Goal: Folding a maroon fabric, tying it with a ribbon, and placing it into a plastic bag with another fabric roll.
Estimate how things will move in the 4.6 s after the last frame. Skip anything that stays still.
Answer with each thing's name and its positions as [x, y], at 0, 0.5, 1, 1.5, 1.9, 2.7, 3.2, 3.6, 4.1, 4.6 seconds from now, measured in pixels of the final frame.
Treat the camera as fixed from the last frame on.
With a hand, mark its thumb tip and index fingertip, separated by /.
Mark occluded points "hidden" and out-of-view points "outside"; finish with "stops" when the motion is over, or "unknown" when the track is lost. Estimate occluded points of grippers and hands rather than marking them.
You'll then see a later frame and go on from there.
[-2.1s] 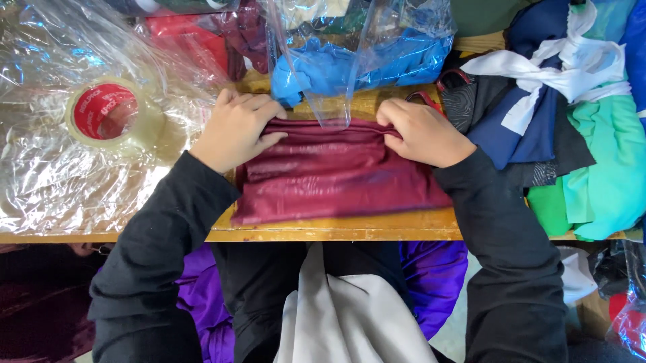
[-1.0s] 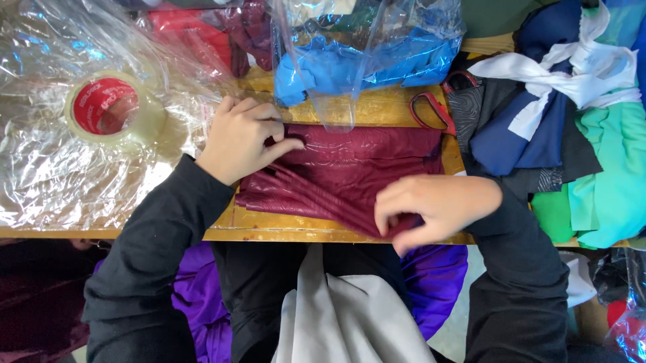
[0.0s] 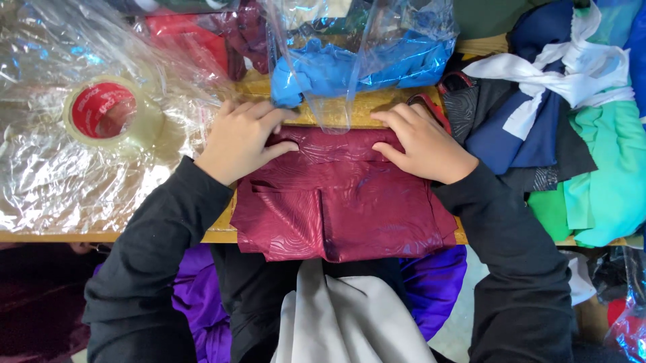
maroon fabric: [341, 192] [345, 190] [344, 186] [346, 187] [349, 167] [335, 162] [335, 163] [339, 166] [339, 168] [341, 158]
left hand: [294, 147]/[291, 121] [300, 177]/[314, 174] [290, 134]/[278, 116] [291, 139]/[280, 123] [272, 122]/[271, 116] [231, 137]/[236, 127] [285, 125]/[281, 111] [292, 137]/[285, 116] [294, 152]/[289, 121] [276, 141]/[293, 121]
right hand: [376, 147]/[372, 119] [374, 137]/[375, 125] [377, 134]/[379, 124] [378, 138]/[379, 128] [402, 136]/[400, 118] [427, 130]/[420, 120] [372, 125]/[365, 102] [368, 142]/[367, 112] [371, 141]/[375, 120] [401, 146]/[394, 131]

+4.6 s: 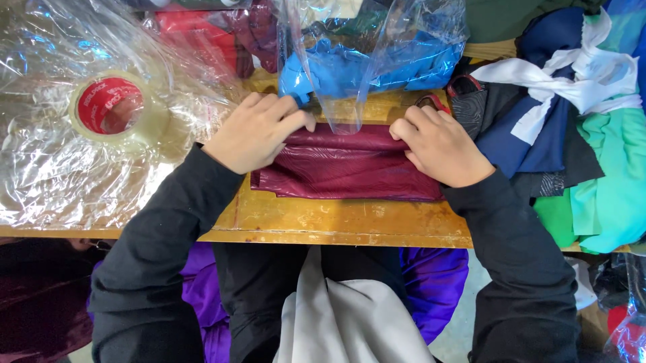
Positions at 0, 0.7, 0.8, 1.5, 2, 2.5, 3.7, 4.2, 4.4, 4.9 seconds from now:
maroon fabric: [348, 162] [351, 169] [351, 170] [349, 159] [350, 166] [349, 185] [338, 159] stops
white fabric ribbon: hidden hidden hidden hidden hidden hidden [540, 74] [538, 74] [547, 64] [388, 164]
left hand: [284, 144]/[301, 125] [309, 154]/[307, 126] [310, 160]/[307, 134] [314, 163]/[297, 154] [310, 182]/[307, 147] [303, 198]/[303, 173] [287, 181]/[288, 158] [313, 182]/[322, 127] [322, 178]/[334, 156] [335, 184]/[329, 168]
right hand: [408, 151]/[402, 136] [393, 151]/[389, 131] [393, 157]/[389, 137] [388, 159]/[389, 153] [386, 180]/[384, 154] [398, 198]/[391, 177] [584, 66]/[582, 73] [555, 77]/[568, 73] [567, 67]/[569, 78] [414, 167]/[407, 168]

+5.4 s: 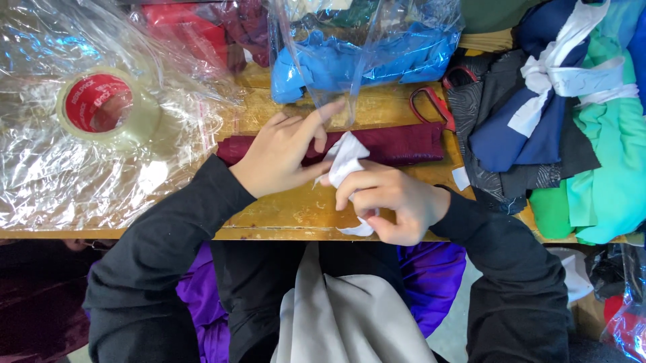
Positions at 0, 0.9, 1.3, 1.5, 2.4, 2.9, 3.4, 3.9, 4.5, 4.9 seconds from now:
maroon fabric: [329, 146] [328, 151] [328, 151] [332, 151] [330, 152] [363, 123] [358, 167] [344, 163] stops
white fabric ribbon: [347, 166] [350, 158] [344, 158] [349, 163] [340, 163] [333, 144] [345, 132] [351, 142] [350, 154] [334, 143]
left hand: [339, 169]/[343, 110] [318, 103]/[327, 95] [317, 129]/[318, 108] [338, 143]/[330, 122] [342, 164]/[336, 139] [341, 148]/[356, 125] [353, 163]/[355, 156] [345, 142]/[361, 126] [351, 155]/[340, 145] [330, 125]/[344, 131]
right hand: [362, 222]/[374, 219] [358, 211]/[361, 210] [345, 201]/[334, 201] [345, 192]/[358, 199] [340, 204]/[345, 203] [359, 165]/[366, 163] [382, 133]/[375, 120] [371, 137]/[374, 120] [361, 159]/[373, 150] [359, 152]/[358, 154]

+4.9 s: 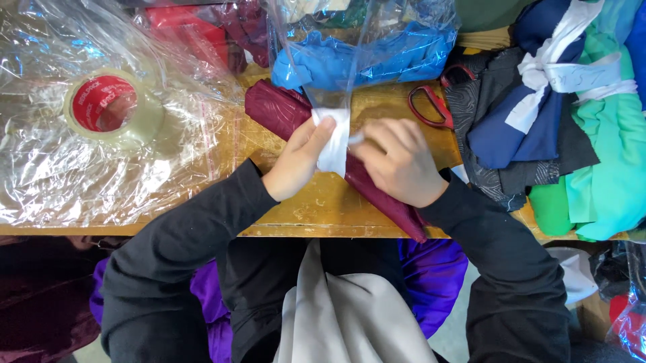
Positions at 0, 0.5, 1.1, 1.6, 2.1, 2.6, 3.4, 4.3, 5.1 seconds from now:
maroon fabric: [341, 159] [342, 160] [344, 153] [344, 146] [351, 143] [352, 139] [362, 128] [357, 133] [357, 127]
white fabric ribbon: [333, 141] [341, 158] [347, 158] [344, 152] [349, 149] [368, 145] [367, 133] [360, 138] [364, 132]
left hand: [329, 124]/[343, 129] [344, 142]/[350, 139] [319, 175]/[313, 175] [311, 172]/[308, 177] [307, 134]/[307, 106] [291, 88]/[297, 96] [351, 149]/[348, 140] [348, 150]/[340, 149] [342, 153]/[331, 141]
right hand: [358, 151]/[357, 152] [354, 147]/[361, 148] [386, 127]/[395, 130] [410, 97]/[412, 103] [407, 178]/[403, 142] [410, 119]/[407, 102] [377, 137]/[380, 104] [373, 158]/[374, 109] [379, 155]/[385, 102]

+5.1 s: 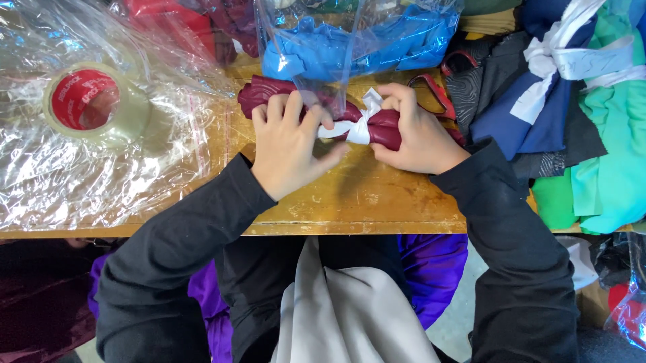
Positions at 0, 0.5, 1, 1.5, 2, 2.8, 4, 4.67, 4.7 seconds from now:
maroon fabric: [351, 119] [350, 117] [345, 116] [350, 115] [362, 105] [342, 123] [342, 132] stops
white fabric ribbon: [359, 125] [360, 122] [355, 122] [358, 125] [371, 116] [351, 119] [346, 134] stops
left hand: [336, 147]/[324, 134] [351, 141]/[346, 126] [342, 133]/[334, 134] [340, 141]/[333, 143] [335, 135]/[326, 136] [356, 146]/[347, 117] [342, 127]/[334, 122] [334, 114]/[318, 113] [335, 114]/[321, 113]
right hand: [375, 148]/[381, 93] [377, 144]/[378, 90] [373, 149]/[374, 93] [380, 149]/[378, 93] [391, 133]/[387, 89] [366, 139]/[357, 126] [369, 136]/[365, 115] [380, 142]/[369, 106] [380, 143]/[369, 105]

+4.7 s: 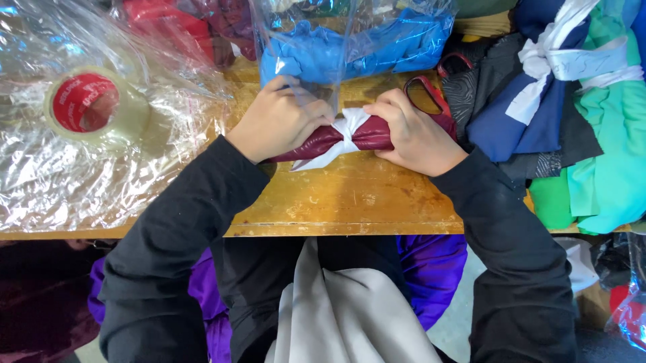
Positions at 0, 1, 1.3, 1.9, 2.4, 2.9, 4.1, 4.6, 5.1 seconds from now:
maroon fabric: [343, 134] [339, 132] [339, 132] [340, 131] [339, 131] [345, 129] [346, 151] [339, 152] [338, 149]
white fabric ribbon: [345, 135] [347, 130] [346, 129] [345, 131] [343, 132] [354, 130] [354, 168] [342, 139] [338, 145]
left hand: [332, 117]/[318, 116] [343, 154]/[338, 122] [348, 162]/[335, 119] [338, 153]/[317, 144] [331, 166]/[312, 155] [351, 166]/[347, 155] [346, 161]/[356, 159] [333, 127]/[330, 132] [347, 144]/[340, 139]
right hand: [377, 145]/[365, 108] [362, 121]/[351, 85] [360, 126]/[354, 83] [353, 105]/[374, 114] [360, 105]/[376, 109] [383, 84]/[375, 102] [359, 138]/[350, 101] [349, 151]/[347, 111] [348, 136]/[346, 115]

